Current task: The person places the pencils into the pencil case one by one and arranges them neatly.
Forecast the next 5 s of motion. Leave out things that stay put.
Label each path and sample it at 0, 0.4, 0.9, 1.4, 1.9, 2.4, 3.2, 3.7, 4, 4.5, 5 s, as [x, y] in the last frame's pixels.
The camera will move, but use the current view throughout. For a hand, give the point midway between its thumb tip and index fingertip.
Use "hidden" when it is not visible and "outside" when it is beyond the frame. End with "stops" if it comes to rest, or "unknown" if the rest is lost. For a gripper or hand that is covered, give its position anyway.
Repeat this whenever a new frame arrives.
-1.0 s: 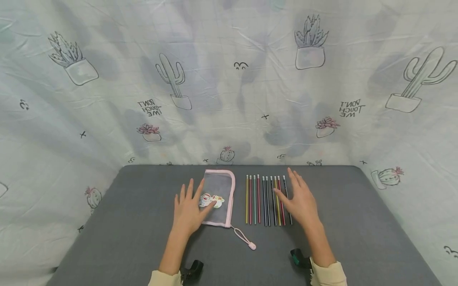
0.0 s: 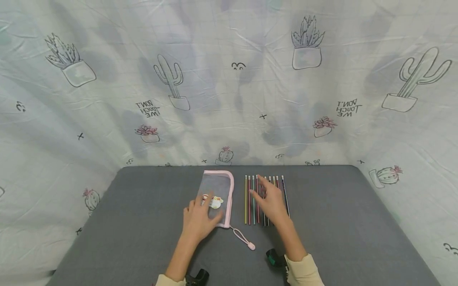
left hand: [215, 204] [219, 207] [221, 210] [221, 212] [220, 212] [220, 212] [220, 211] [219, 211] [219, 210] stops
right hand: [252, 185] [245, 189] [241, 195] [240, 198] [238, 202] [237, 207] [238, 205] [238, 204] stops

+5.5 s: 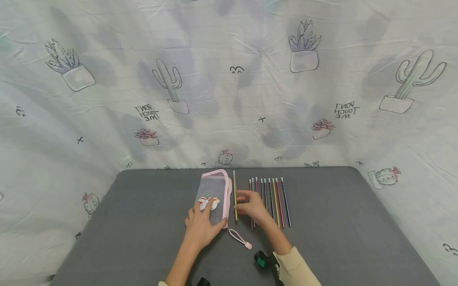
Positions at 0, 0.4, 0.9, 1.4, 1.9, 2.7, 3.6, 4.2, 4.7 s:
yellow striped pencil: [235, 196] [232, 194] [228, 195] [219, 196] [213, 199] stops
right hand: [233, 202] [228, 200] [225, 199] [222, 203] [223, 202] [239, 194] [244, 194] [240, 197] [238, 199]

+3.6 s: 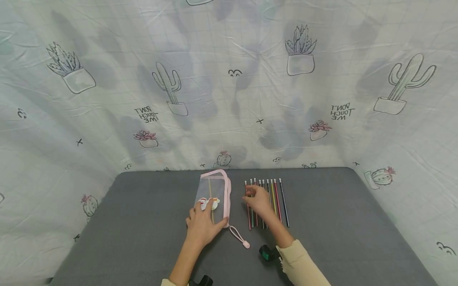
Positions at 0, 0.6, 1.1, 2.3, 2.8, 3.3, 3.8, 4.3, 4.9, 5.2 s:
red striped pencil: [248, 205] [244, 206] [242, 207] [240, 206] [240, 202] [236, 197] [232, 195] [228, 194] [226, 197] [225, 197]
right hand: [243, 194] [239, 197] [237, 200] [237, 199] [237, 195] [234, 189] [230, 187] [227, 188] stops

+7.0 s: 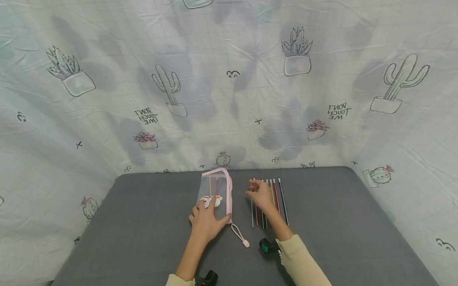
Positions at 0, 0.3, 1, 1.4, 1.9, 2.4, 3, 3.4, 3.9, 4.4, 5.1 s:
green striped pencil: [252, 204] [250, 204] [248, 204] [246, 204] [244, 204] [243, 204] [242, 203] [242, 201] [239, 199] [236, 196] [233, 193]
right hand: [246, 189] [245, 190] [242, 194] [242, 196] [240, 196] [240, 196] [240, 194] [240, 191] [238, 189] [236, 186] [234, 184]

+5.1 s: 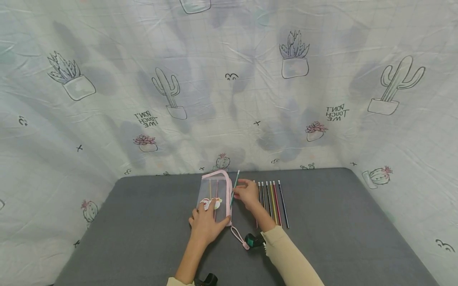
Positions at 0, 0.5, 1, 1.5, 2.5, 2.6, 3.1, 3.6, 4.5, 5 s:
green striped pencil: [233, 195] [226, 197] [224, 198] [218, 200] stops
right hand: [234, 186] [227, 189] [225, 190] [230, 190] [241, 191] [242, 192] [247, 194] stops

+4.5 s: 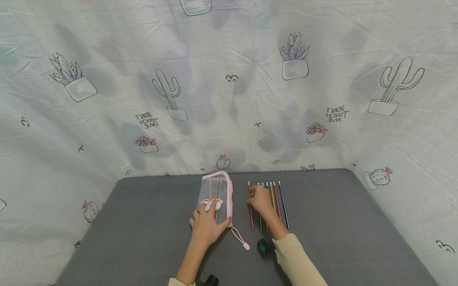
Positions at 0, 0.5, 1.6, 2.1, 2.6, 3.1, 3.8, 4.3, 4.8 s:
red striped pencil: [250, 206] [250, 205] [247, 202] [245, 201] [241, 201] [236, 199] [233, 196] [228, 199] [224, 200]
right hand: [247, 198] [248, 196] [245, 195] [244, 194] [238, 193] [234, 191] [233, 188] [227, 192] [225, 193]

